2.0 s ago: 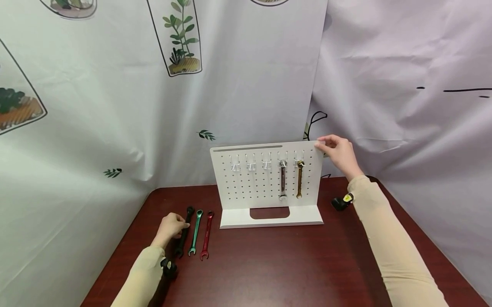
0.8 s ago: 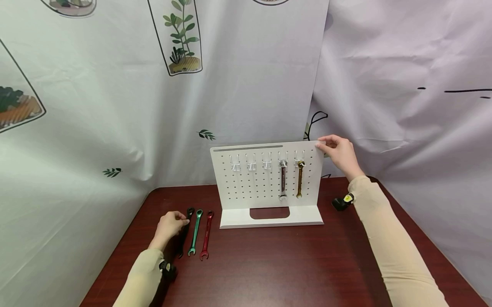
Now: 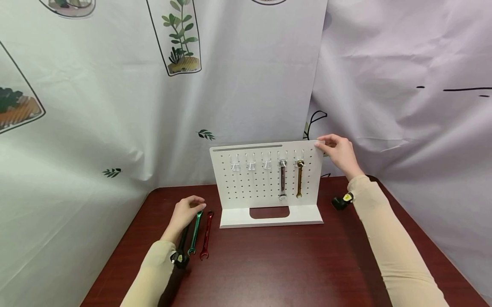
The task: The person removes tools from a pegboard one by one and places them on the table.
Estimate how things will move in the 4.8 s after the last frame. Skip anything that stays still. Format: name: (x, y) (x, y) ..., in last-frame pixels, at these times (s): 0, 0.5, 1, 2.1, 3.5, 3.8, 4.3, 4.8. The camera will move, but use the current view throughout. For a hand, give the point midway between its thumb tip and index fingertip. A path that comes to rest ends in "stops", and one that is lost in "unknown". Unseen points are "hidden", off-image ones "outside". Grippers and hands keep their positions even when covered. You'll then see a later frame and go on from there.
left hand: (199, 205) (214, 197) (230, 194) (261, 184) (277, 182) (282, 182) stops

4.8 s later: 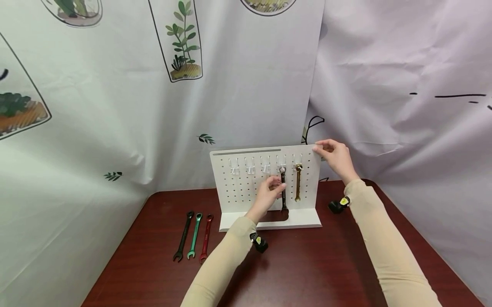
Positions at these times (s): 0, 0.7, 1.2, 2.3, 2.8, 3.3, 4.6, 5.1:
silver wrench: (284, 190) (285, 194) (284, 198) (242, 196) (220, 196) (199, 193) (159, 209) (162, 220)
left hand: (283, 184) (286, 187) (283, 191) (240, 190) (217, 189) (193, 186) (154, 197) (159, 207)

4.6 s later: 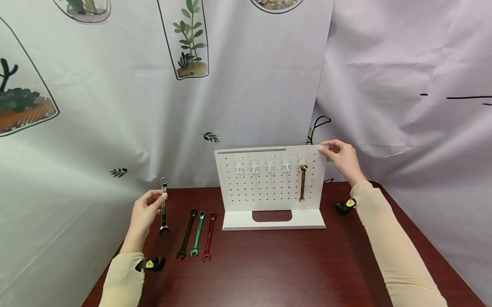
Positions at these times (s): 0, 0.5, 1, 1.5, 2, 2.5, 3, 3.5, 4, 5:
silver wrench: (164, 206) (166, 217) (168, 223) (171, 226) (174, 229) (177, 229) (181, 230) (182, 230) (181, 231) hidden
left hand: (159, 194) (163, 205) (165, 214) (167, 218) (171, 220) (175, 223) (177, 224) (177, 224) (177, 223) (193, 205)

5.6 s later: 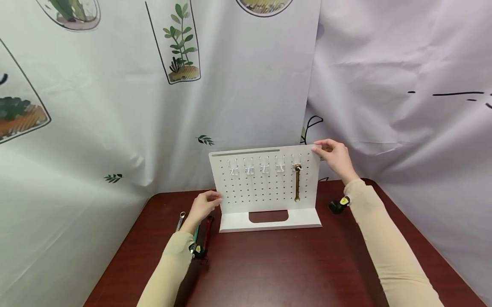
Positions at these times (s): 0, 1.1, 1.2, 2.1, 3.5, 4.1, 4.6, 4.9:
gold wrench: (298, 183) (298, 183) (298, 183) (298, 183) (297, 186) (300, 186) (298, 188) (280, 190)
left hand: (217, 200) (262, 188) (266, 188) (294, 181) (298, 178) (303, 180) (300, 182) (281, 183)

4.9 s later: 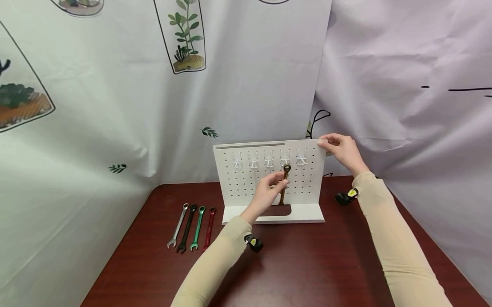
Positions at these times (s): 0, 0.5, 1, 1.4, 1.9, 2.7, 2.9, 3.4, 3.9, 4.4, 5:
gold wrench: (284, 185) (250, 188) (211, 191) (190, 199) (169, 201) (158, 209) (159, 214) (163, 221) (164, 223) stops
left hand: (286, 179) (250, 181) (209, 185) (184, 193) (164, 193) (152, 201) (154, 205) (159, 212) (161, 215) (163, 218) (163, 219)

